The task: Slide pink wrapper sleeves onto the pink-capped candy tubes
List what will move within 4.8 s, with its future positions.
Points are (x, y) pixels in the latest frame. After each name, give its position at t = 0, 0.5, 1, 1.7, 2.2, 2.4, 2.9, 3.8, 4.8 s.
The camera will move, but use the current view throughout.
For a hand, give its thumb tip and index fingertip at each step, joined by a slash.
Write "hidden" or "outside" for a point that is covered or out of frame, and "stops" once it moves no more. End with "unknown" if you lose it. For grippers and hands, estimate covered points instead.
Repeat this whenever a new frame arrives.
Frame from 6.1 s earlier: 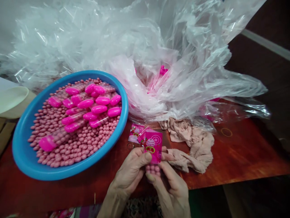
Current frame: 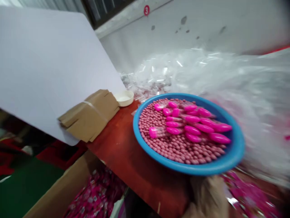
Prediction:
pink wrapper sleeve: hidden hidden hidden (269, 210) (228, 210) (230, 215) outside outside outside

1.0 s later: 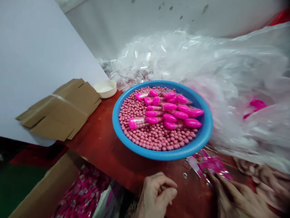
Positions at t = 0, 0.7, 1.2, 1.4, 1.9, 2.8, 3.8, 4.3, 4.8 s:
pink wrapper sleeve: hidden (223, 180) (194, 184) (195, 189) (197, 203) outside (217, 198) (224, 205) (140, 152)
left hand: (173, 190)/(178, 191) (216, 195)/(207, 177) (197, 185)/(186, 178) (200, 192)/(187, 181) (202, 198)/(192, 188) (216, 216)/(206, 207) (239, 211)/(215, 204) (230, 206)/(215, 199) (134, 142)/(131, 140)
right hand: (213, 179)/(212, 173) (229, 195)/(220, 186) (198, 194)/(201, 191) (200, 200)/(204, 201) (207, 212)/(200, 208) outside unknown

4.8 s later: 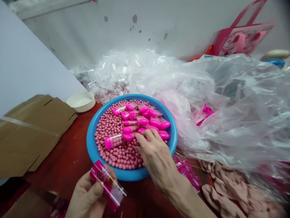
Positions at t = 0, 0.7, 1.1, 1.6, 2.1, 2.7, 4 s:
pink wrapper sleeve: (108, 183) (121, 142) (150, 143) (163, 141) (169, 141) (166, 196) (199, 163)
pink-capped candy tube: (131, 137) (153, 153) (170, 163) (173, 164) (178, 166) outside (213, 189)
left hand: (100, 175)/(102, 168) (120, 139)/(117, 136) (150, 142)/(147, 138) (171, 149)/(161, 132) (182, 154)/(168, 135) outside/(173, 188) (221, 186)/(212, 176)
right hand: (141, 143)/(135, 140) (155, 155)/(151, 147) (172, 164)/(164, 157) (178, 170)/(176, 153) (182, 173)/(186, 153) outside/(203, 211) (214, 201)/(226, 175)

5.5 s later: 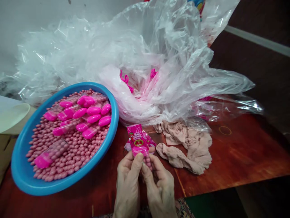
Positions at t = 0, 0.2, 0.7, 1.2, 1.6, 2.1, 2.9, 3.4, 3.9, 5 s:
pink wrapper sleeve: (137, 139) (136, 137) (151, 141) (150, 140) (156, 139) (155, 139) (171, 151) (171, 145) (158, 137) (159, 135)
pink-capped candy tube: (143, 156) (142, 153) (148, 160) (146, 156) (149, 154) (149, 154) (153, 155) (152, 153) (152, 151) (156, 150)
left hand: (143, 152)/(145, 147) (141, 153)/(144, 145) (152, 159)/(156, 156) (146, 151)/(147, 154) (148, 150)/(151, 157) (150, 147)/(146, 147) unknown
right hand: (143, 163)/(144, 154) (143, 162)/(140, 153) (148, 150)/(144, 156) (152, 150)/(146, 147) (150, 148)/(147, 152) (152, 151)/(146, 150) (149, 150)/(143, 160) (154, 146)/(145, 149) (158, 145)/(151, 154) (154, 145)/(150, 149)

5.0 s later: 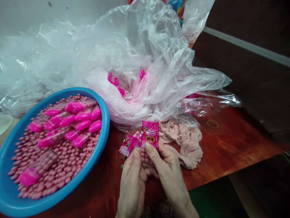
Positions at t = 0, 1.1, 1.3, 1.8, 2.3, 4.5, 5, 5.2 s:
pink wrapper sleeve: (150, 135) (129, 144) (130, 142) (130, 142) (134, 142) hidden hidden hidden
pink-capped candy tube: (148, 151) (137, 161) (138, 159) (138, 158) (139, 155) hidden hidden hidden
left hand: (139, 150)/(146, 151) (132, 148)/(143, 150) (139, 148)/(145, 155) (135, 148)/(144, 147) (137, 148)/(146, 155) unknown
right hand: (146, 146)/(142, 150) (143, 167)/(133, 156) (139, 166)/(132, 155) (139, 164)/(132, 161) (135, 162)/(130, 156) unknown

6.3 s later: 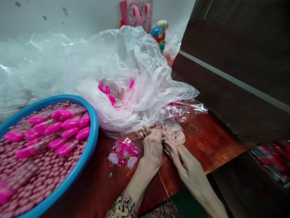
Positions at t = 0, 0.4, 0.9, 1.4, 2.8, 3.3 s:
pink wrapper sleeve: (130, 155) (130, 155) (130, 155) (132, 150) (136, 155) (123, 178)
left hand: (160, 135)/(164, 138) (126, 157)/(128, 147) (119, 160)/(120, 152) (120, 160)/(119, 151) (139, 156)/(132, 150) (125, 177)/(120, 176)
right hand: (172, 151)/(166, 142) (160, 160)/(160, 153) (137, 154)/(135, 153) (138, 152)/(138, 155) unknown

